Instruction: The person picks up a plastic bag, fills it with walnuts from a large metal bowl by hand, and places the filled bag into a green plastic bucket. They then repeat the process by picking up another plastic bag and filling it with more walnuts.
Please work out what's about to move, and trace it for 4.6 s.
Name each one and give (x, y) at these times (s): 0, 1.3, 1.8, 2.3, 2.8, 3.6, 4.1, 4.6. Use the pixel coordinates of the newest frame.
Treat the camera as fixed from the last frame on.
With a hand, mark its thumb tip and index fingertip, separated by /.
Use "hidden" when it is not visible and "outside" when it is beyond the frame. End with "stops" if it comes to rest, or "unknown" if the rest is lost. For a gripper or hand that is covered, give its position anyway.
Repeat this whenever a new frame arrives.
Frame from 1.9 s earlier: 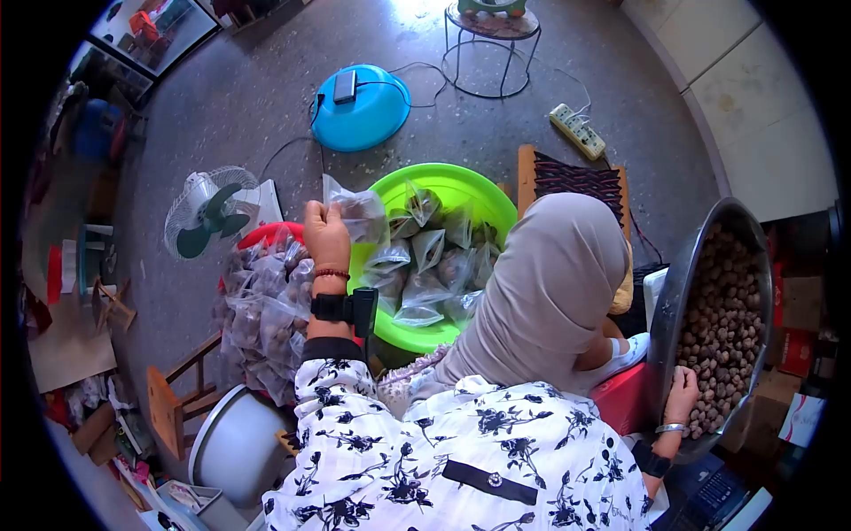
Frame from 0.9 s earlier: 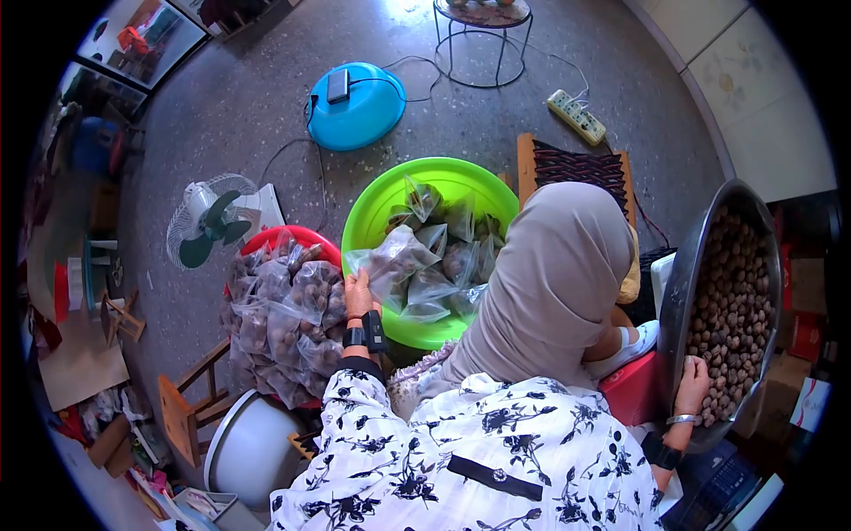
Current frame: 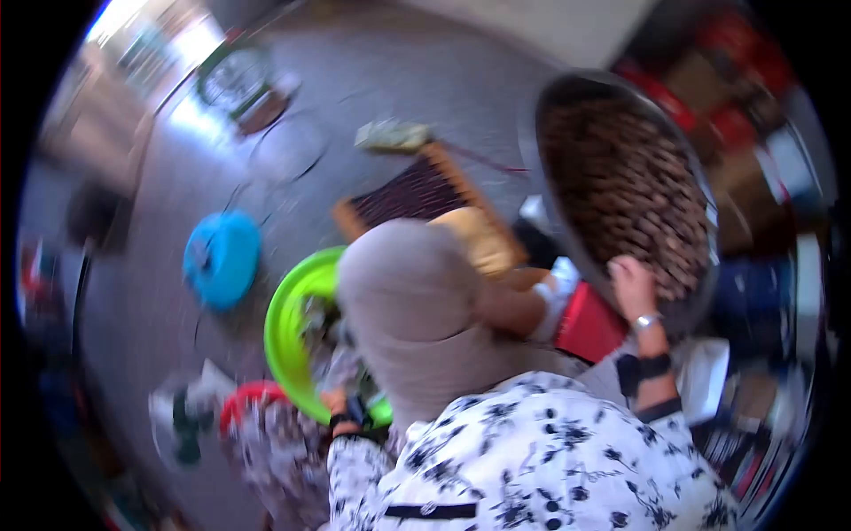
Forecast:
small clear zip bag: hidden (694, 372) (715, 340) (643, 232) (633, 207) (625, 209) (625, 204) (622, 215)
left hand: (344, 381)/(337, 384) (595, 149)/(584, 117) (629, 230)/(629, 230) (629, 224)/(621, 232) (608, 205)/(600, 215) (617, 211)/(609, 218) (592, 206)/(586, 206) (608, 216)/(601, 221)
right hand: (614, 263)/(613, 261) (688, 388)/(688, 383) (721, 333)/(716, 333) (632, 229)/(635, 235) (612, 227)/(622, 228) (622, 222)/(616, 226) (630, 218)/(622, 220) (616, 222)/(608, 226)

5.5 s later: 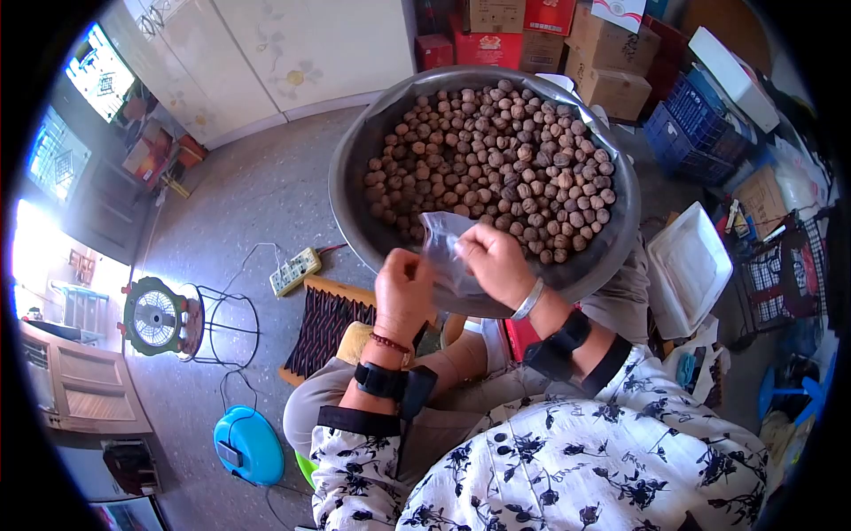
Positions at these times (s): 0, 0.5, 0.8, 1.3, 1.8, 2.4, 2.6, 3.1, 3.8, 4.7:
left hand: (424, 259)/(419, 264) (405, 247)/(403, 253) (420, 247)/(418, 237) (417, 243)/(419, 231) (419, 241)/(420, 229) (419, 244)/(426, 239) (420, 243)/(424, 238) stops
right hand: (457, 242)/(459, 246) (472, 242)/(476, 246) (509, 232)/(515, 225) (530, 230)/(527, 223) (456, 250)/(450, 234) (519, 208)/(522, 205) (553, 238)/(556, 227) (553, 249)/(560, 237) (496, 209)/(503, 202) (516, 227)/(520, 216)

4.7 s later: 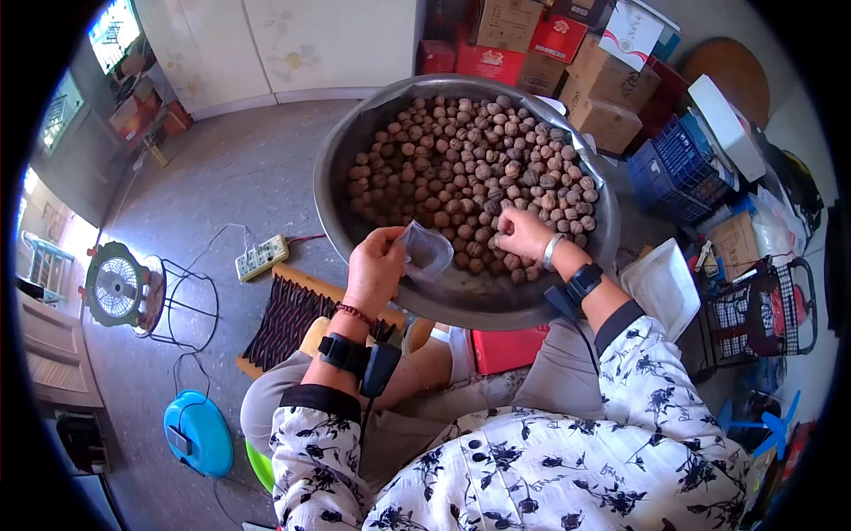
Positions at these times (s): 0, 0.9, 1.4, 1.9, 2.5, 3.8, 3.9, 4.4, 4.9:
right hand: (498, 236)/(503, 227) (493, 243)/(499, 233) (481, 229)/(490, 226) (447, 222)/(446, 205) (519, 246)/(517, 237) (497, 246)/(500, 235) (484, 239)/(485, 227) (480, 230)/(483, 221) (509, 289)/(503, 265)

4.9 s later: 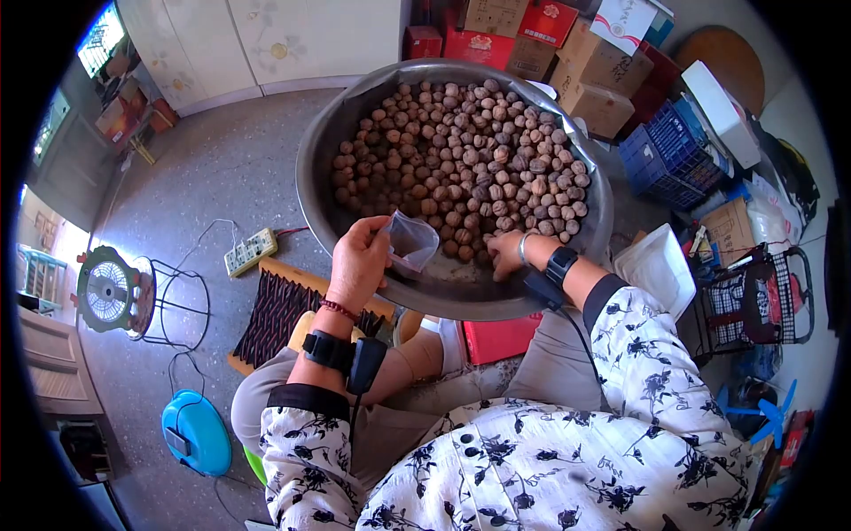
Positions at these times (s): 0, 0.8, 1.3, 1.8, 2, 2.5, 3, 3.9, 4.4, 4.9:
handful of walnuts: hidden hidden hidden hidden hidden (452, 194) (461, 220) (466, 235) (449, 220) hidden
right hand: (499, 276)/(493, 252) (493, 289)/(484, 272) (488, 292)/(491, 286) (464, 286)/(478, 289) (468, 285)/(476, 284) (429, 194)/(442, 191) (450, 207)/(456, 215) (462, 214)/(463, 215) (426, 199)/(431, 197) (464, 259)/(464, 244)

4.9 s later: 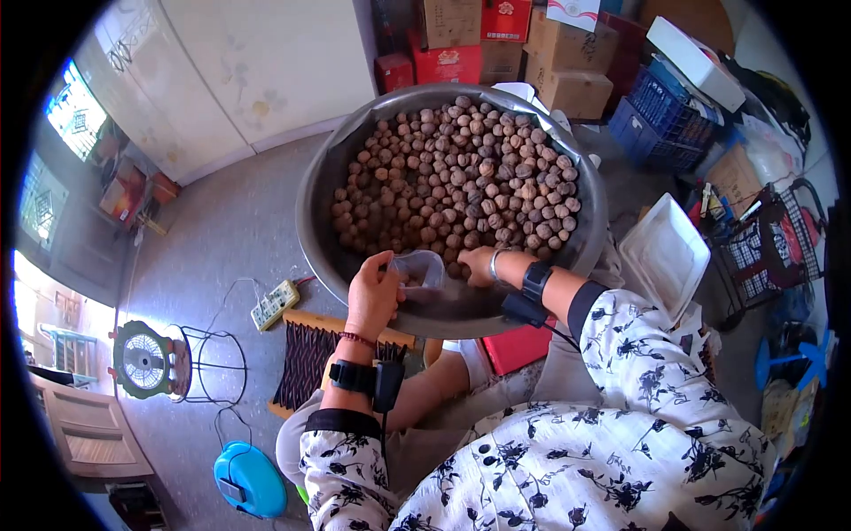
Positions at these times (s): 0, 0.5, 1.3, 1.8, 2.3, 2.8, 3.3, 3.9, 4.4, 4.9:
brown walnut: hidden hidden (448, 237) (417, 262) hidden hidden hidden hidden hidden hidden
brown walnut: hidden hidden hidden hidden (452, 242) (441, 238) (415, 247) hidden hidden hidden
right hand: (469, 278)/(467, 263) (478, 305)/(470, 300) (447, 218)/(448, 237) (434, 255)/(420, 253) (446, 245)/(438, 236) (437, 240)/(429, 234) (438, 238)/(427, 234) (476, 261)/(464, 250) (473, 285)/(460, 272) (473, 302)/(459, 283)

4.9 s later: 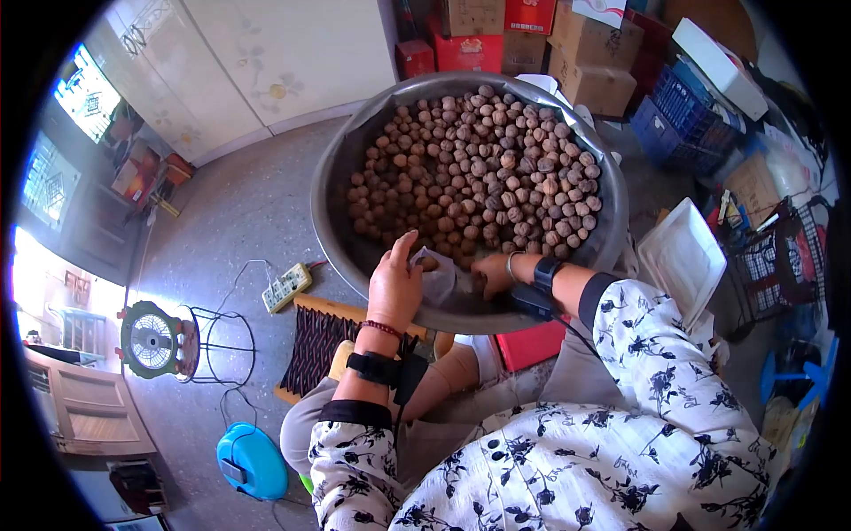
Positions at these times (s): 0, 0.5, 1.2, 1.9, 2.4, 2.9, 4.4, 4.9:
brown walnut: hidden hidden (462, 245) (432, 255) hidden hidden hidden hidden
brown walnut: hidden hidden hidden hidden hidden hidden (532, 189) (434, 258)
right hand: (488, 295)/(475, 275) (476, 292)/(471, 284) (463, 240)/(462, 245) (436, 268)/(434, 242) (480, 258)/(474, 249) (458, 262)/(461, 250) (527, 183)/(536, 180) (444, 265)/(440, 240)

